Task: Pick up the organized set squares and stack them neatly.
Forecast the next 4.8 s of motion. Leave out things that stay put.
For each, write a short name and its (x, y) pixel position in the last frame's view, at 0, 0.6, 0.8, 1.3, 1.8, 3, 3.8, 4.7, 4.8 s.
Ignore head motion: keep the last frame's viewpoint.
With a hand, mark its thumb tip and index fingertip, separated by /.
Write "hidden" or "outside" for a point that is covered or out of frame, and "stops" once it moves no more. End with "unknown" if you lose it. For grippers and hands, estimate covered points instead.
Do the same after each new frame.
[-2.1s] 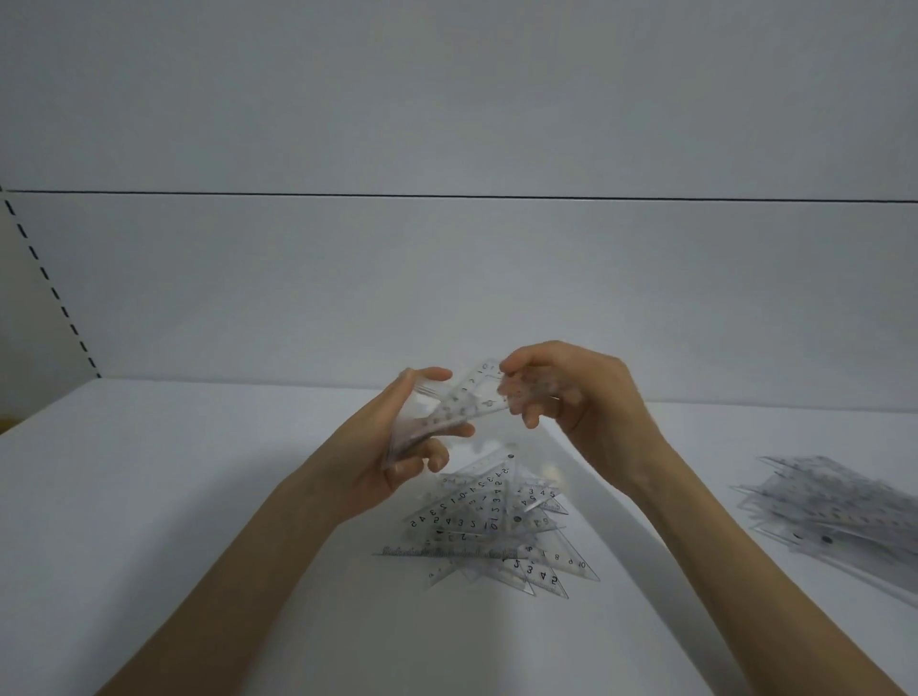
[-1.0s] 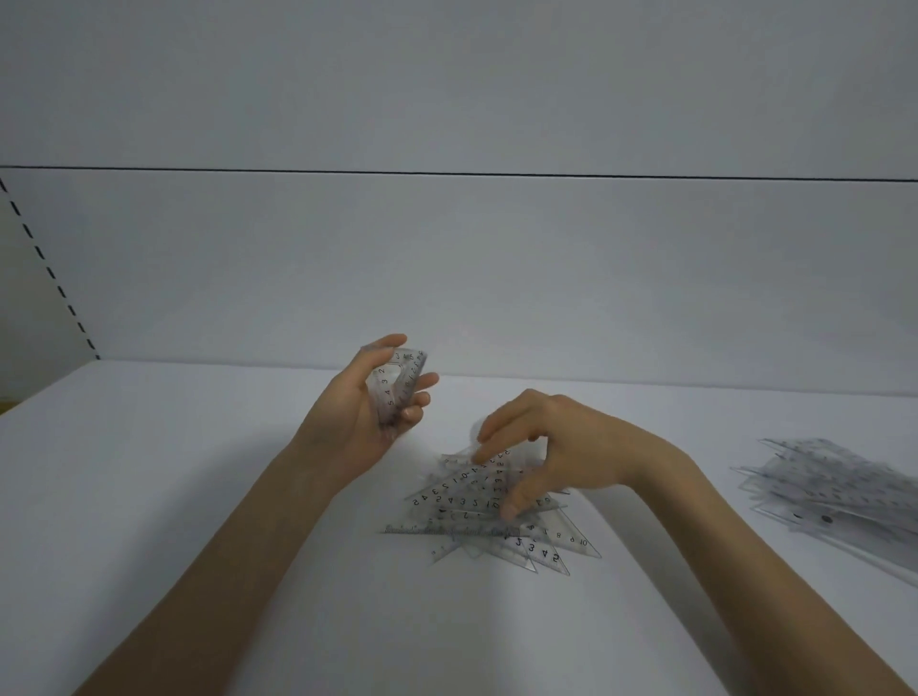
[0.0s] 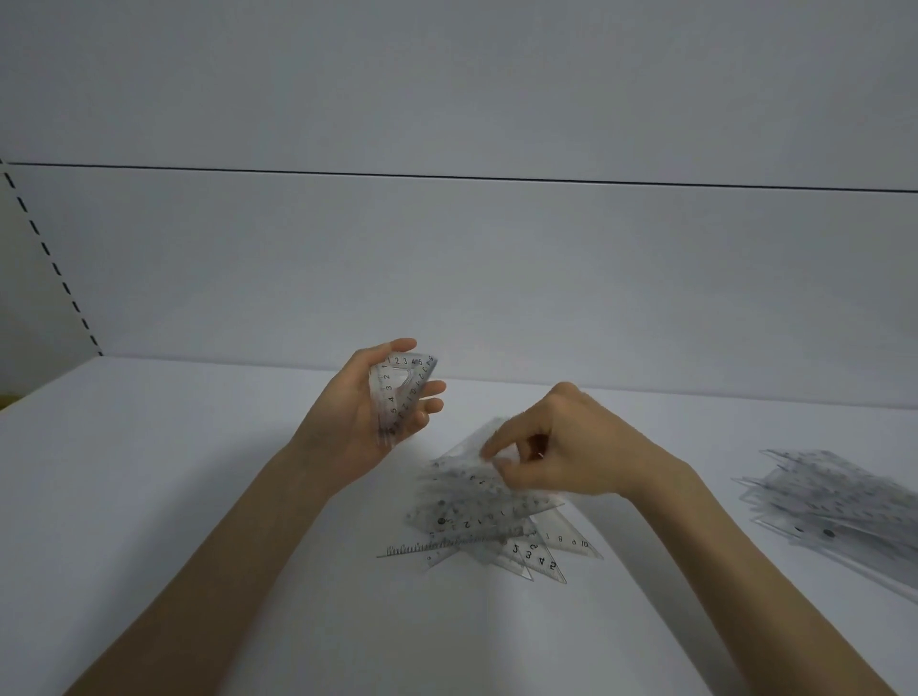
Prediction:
stack of clear set squares: (400, 389) (427, 412) (438, 421) (440, 408) (393, 383) (428, 428) (405, 394) stops
clear set square with bold numbers: (476, 459) (486, 407) (471, 420) (449, 404) hidden hidden hidden hidden hidden
clear set square: hidden hidden hidden hidden (486, 492) (442, 409) hidden hidden hidden
left hand: (398, 345)/(427, 344) (417, 351)/(471, 374) (434, 361)/(494, 392) (454, 394)/(474, 365) (393, 349)/(413, 335) (451, 374)/(479, 385) (412, 362)/(430, 345) stops
right hand: (500, 459)/(480, 460) (510, 387)/(511, 374) (491, 394)/(482, 382) (483, 383)/(502, 386) (503, 494)/(488, 475) (497, 400)/(442, 357) (486, 492)/(482, 458) (532, 468)/(536, 464) (543, 452)/(549, 456)

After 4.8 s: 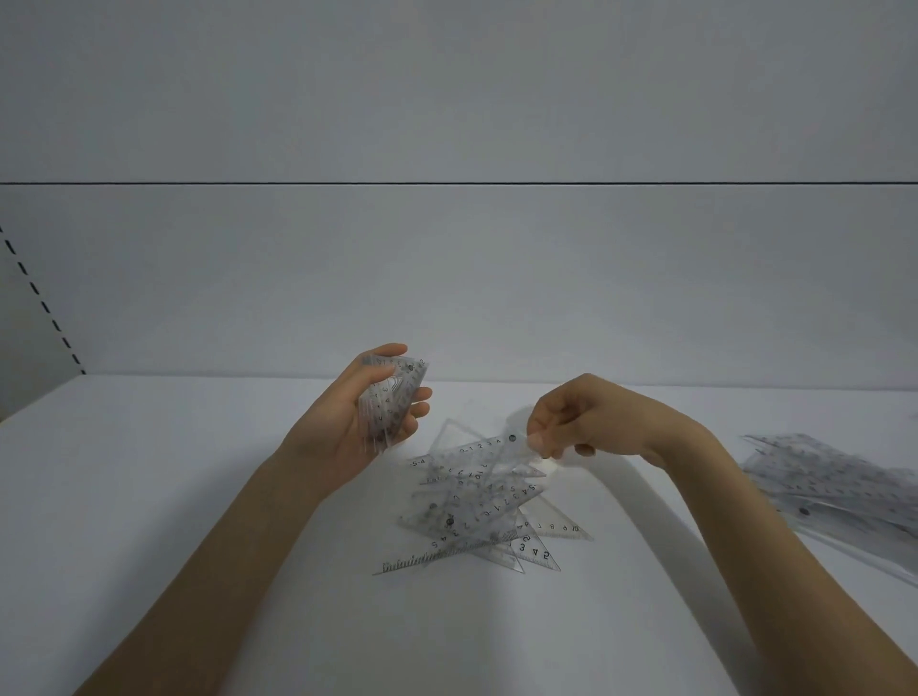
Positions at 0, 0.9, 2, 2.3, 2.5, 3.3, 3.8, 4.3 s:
stack of clear set squares: (392, 396) (390, 394) (392, 401) (413, 415) (420, 415) (426, 416) (390, 394) (382, 397)
clear set square with black dot: (485, 439) hidden hidden hidden hidden hidden (459, 430) (459, 430)
clear set square with bold numbers: (459, 462) (471, 456) (486, 404) (478, 396) (468, 385) (436, 409) hidden hidden
left hand: (396, 363)/(415, 349) (404, 378)/(410, 352) (398, 359)/(414, 358) (423, 365)/(449, 372) (431, 368)/(455, 374) (437, 382)/(464, 375) (396, 373)/(408, 352) (390, 371)/(401, 351)
right hand: (530, 447)/(536, 450) (482, 452)/(492, 427) (502, 420)/(494, 348) (481, 421)/(489, 344) (487, 377)/(493, 350) (479, 386)/(486, 388) (481, 454)/(490, 437) (501, 472)/(496, 469)

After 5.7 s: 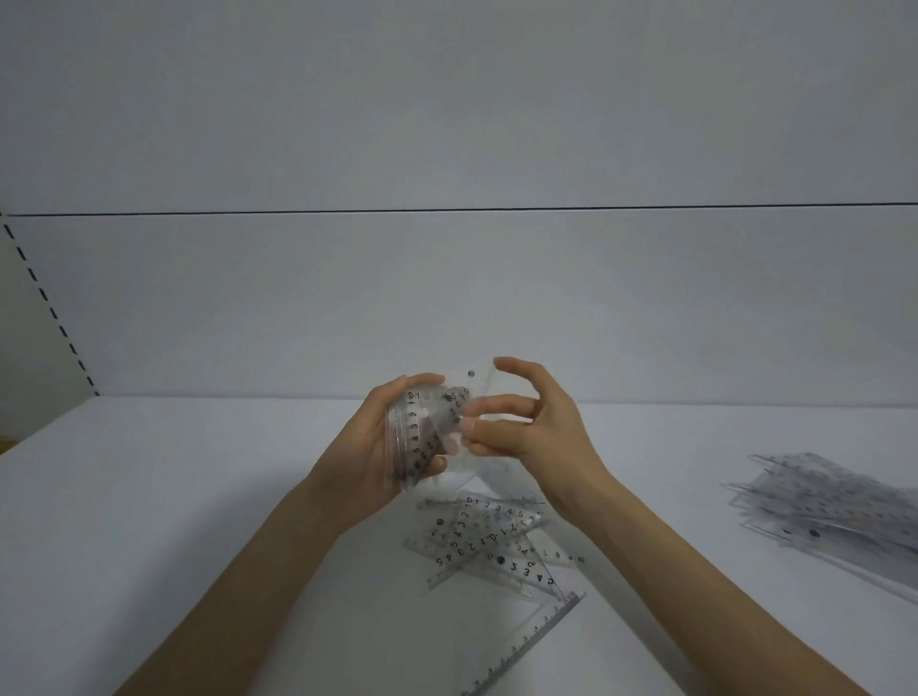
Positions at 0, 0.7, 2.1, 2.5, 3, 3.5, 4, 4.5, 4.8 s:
stack of clear set squares: (423, 428) (393, 409) (387, 411) (383, 408) (428, 439) (424, 429) (377, 407) (383, 412) (418, 440)
clear set square with black dot: (465, 452) (465, 452) (465, 452) (465, 452) (464, 451) (463, 451) (462, 450) (467, 386) (431, 422)
clear set square with black dot: hidden hidden (473, 498) (465, 476) (467, 420) (436, 419) hidden hidden hidden
left hand: (415, 380)/(452, 382) (404, 383)/(410, 360) (400, 390)/(403, 368) (390, 381)/(393, 364) (435, 393)/(463, 396) (438, 412)/(448, 386) (383, 378)/(385, 363) (385, 373)/(391, 365) (430, 388)/(453, 397)
right hand: (461, 423)/(486, 360) (481, 544)/(473, 479) (495, 548)/(473, 492) (485, 487)/(488, 477) (470, 441)/(480, 388) (466, 411)/(472, 384) (459, 469)/(465, 435) (504, 389)/(504, 406) (451, 420)/(463, 443)

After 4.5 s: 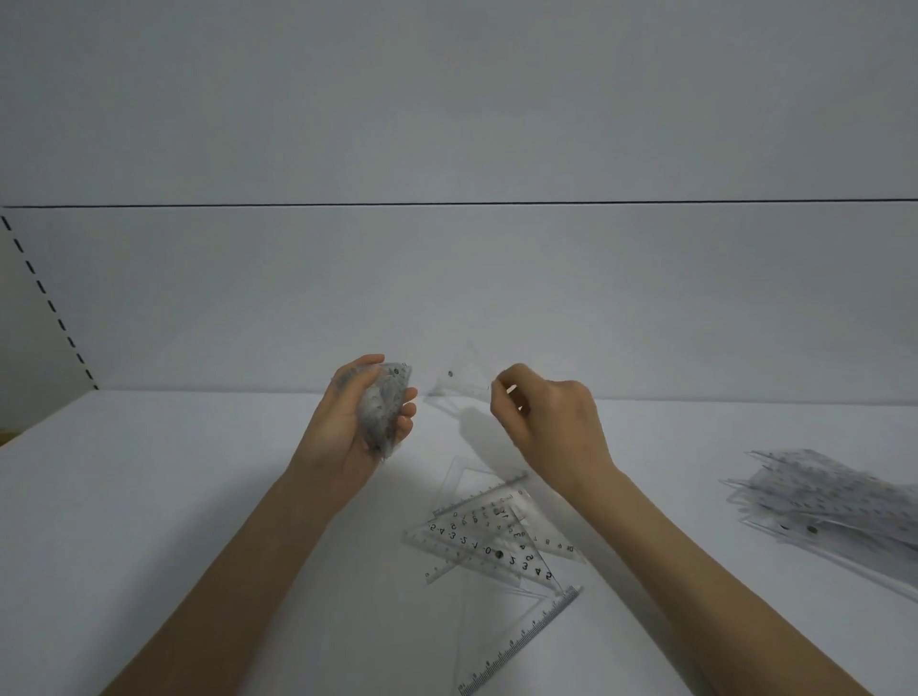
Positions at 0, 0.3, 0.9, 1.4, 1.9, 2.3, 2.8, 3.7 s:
stack of clear set squares: (382, 406) (417, 433) (389, 409) (393, 412) (418, 427) (418, 429) (433, 444) (393, 412)
clear set square with black dot: (466, 380) (430, 416) hidden hidden hidden hidden hidden hidden
clear set square with small numbers: (534, 534) (536, 534) (539, 535) (524, 483) (512, 400) (515, 408) (462, 445) hidden
left hand: (384, 367)/(390, 359) (429, 382)/(452, 392) (404, 383)/(403, 363) (406, 386)/(410, 364) (426, 395)/(444, 382) (425, 394)/(447, 384) (446, 405)/(472, 405) (399, 386)/(413, 366)
right hand: (503, 383)/(503, 401) (450, 414)/(462, 437) (484, 530)/(472, 471) (497, 441)/(499, 445) (524, 407)/(515, 384) (527, 388)/(529, 390) (485, 417)/(483, 418) (490, 548)/(474, 489)

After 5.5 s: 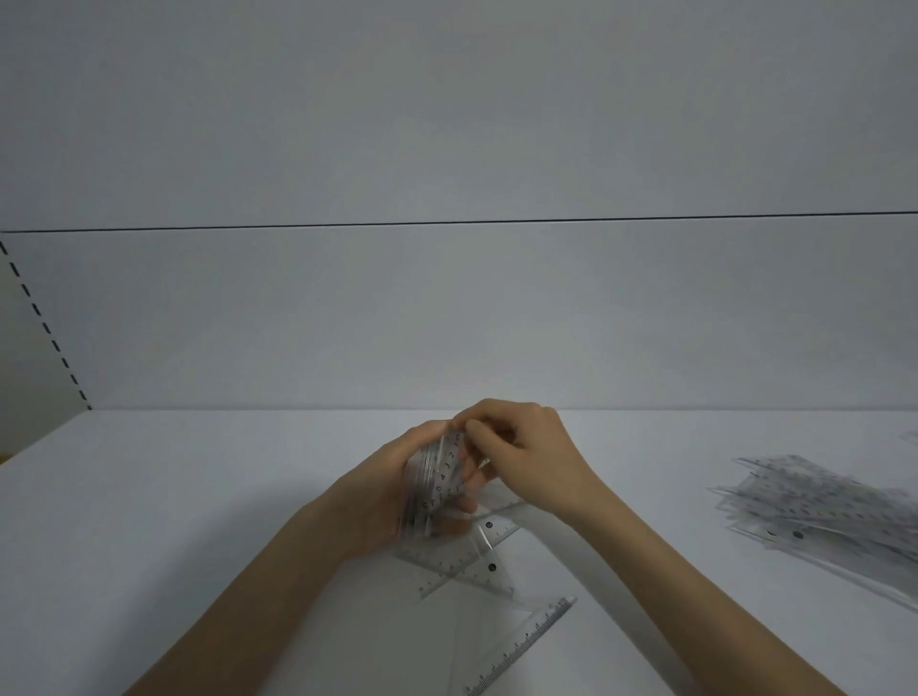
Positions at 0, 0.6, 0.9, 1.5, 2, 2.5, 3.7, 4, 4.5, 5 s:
stack of clear set squares: (430, 479) (402, 433) (384, 428) (408, 438) (428, 450) (389, 429) (428, 455) (374, 423) (390, 432) (394, 432)
clear set square with gray edge: hidden (470, 509) (471, 513) (482, 430) (448, 441) hidden hidden hidden hidden hidden
clear set square with black dot: (466, 565) (466, 565) (466, 565) (466, 565) (466, 565) (465, 553) (445, 458) hidden hidden hidden
left hand: (458, 431)/(481, 448) (409, 419)/(422, 390) (391, 410)/(398, 382) (411, 402)/(431, 388) (447, 428)/(454, 405) (393, 396)/(400, 390) (452, 446)/(460, 418) (385, 404)/(386, 382) (402, 411)/(406, 389) (403, 414)/(408, 389)
right hand: (477, 422)/(454, 436) (478, 539)/(460, 477) (479, 524)/(482, 514) (479, 421)/(476, 398) (462, 434)/(470, 408) (468, 567)/(442, 495) (460, 445)/(450, 402) (462, 568)/(427, 497) (460, 563)/(420, 505) (461, 566)/(435, 513)

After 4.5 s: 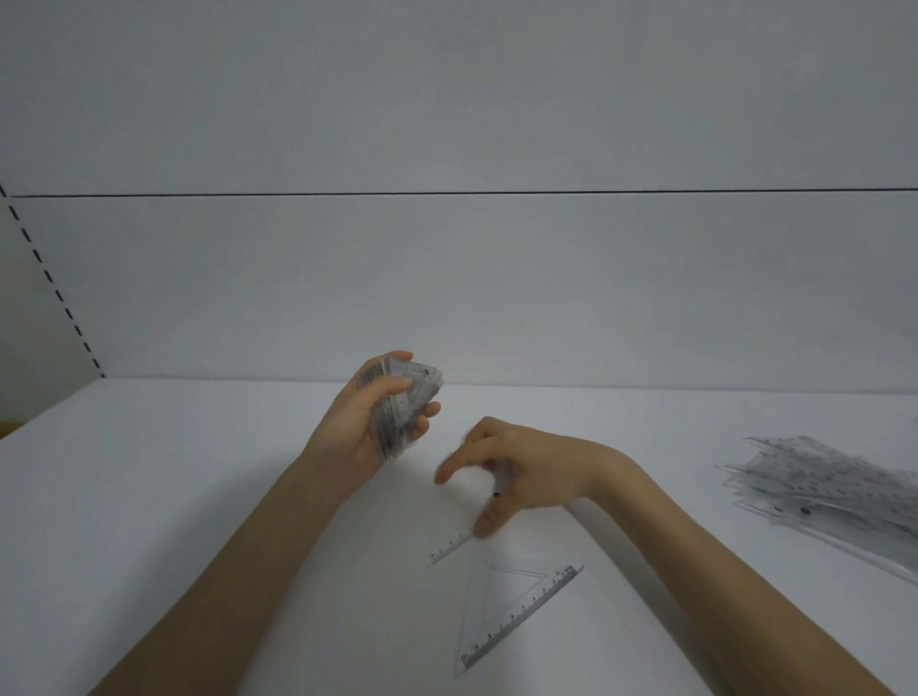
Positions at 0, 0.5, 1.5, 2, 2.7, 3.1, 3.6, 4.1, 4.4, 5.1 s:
stack of clear set squares: (402, 402) (405, 403) (402, 403) (448, 443) (390, 398) (391, 399) (417, 414) (450, 430) (457, 408) (440, 466)
clear set square with dark edge: (503, 606) (503, 606) (500, 506) (461, 441) hidden hidden hidden hidden hidden hidden
clear set square with black dot: (465, 515) (465, 515) (465, 515) (465, 515) (465, 515) (464, 515) (475, 436) (468, 421) hidden hidden
left hand: (413, 382)/(417, 360) (415, 385)/(420, 360) (414, 380)/(421, 362) (467, 423)/(485, 408) (407, 379)/(403, 357) (409, 383)/(406, 359) (420, 374)/(439, 375) (470, 448)/(486, 405) (477, 422)/(502, 401) (449, 506)/(457, 435)
right hand: (469, 530)/(430, 475) (470, 533)/(445, 482) (492, 479)/(487, 458) (468, 415)/(470, 395) (466, 544)/(426, 482) (467, 529)/(433, 479) (479, 416)/(484, 394) (464, 402)/(459, 371) (482, 437)/(457, 367) (457, 496)/(459, 460)

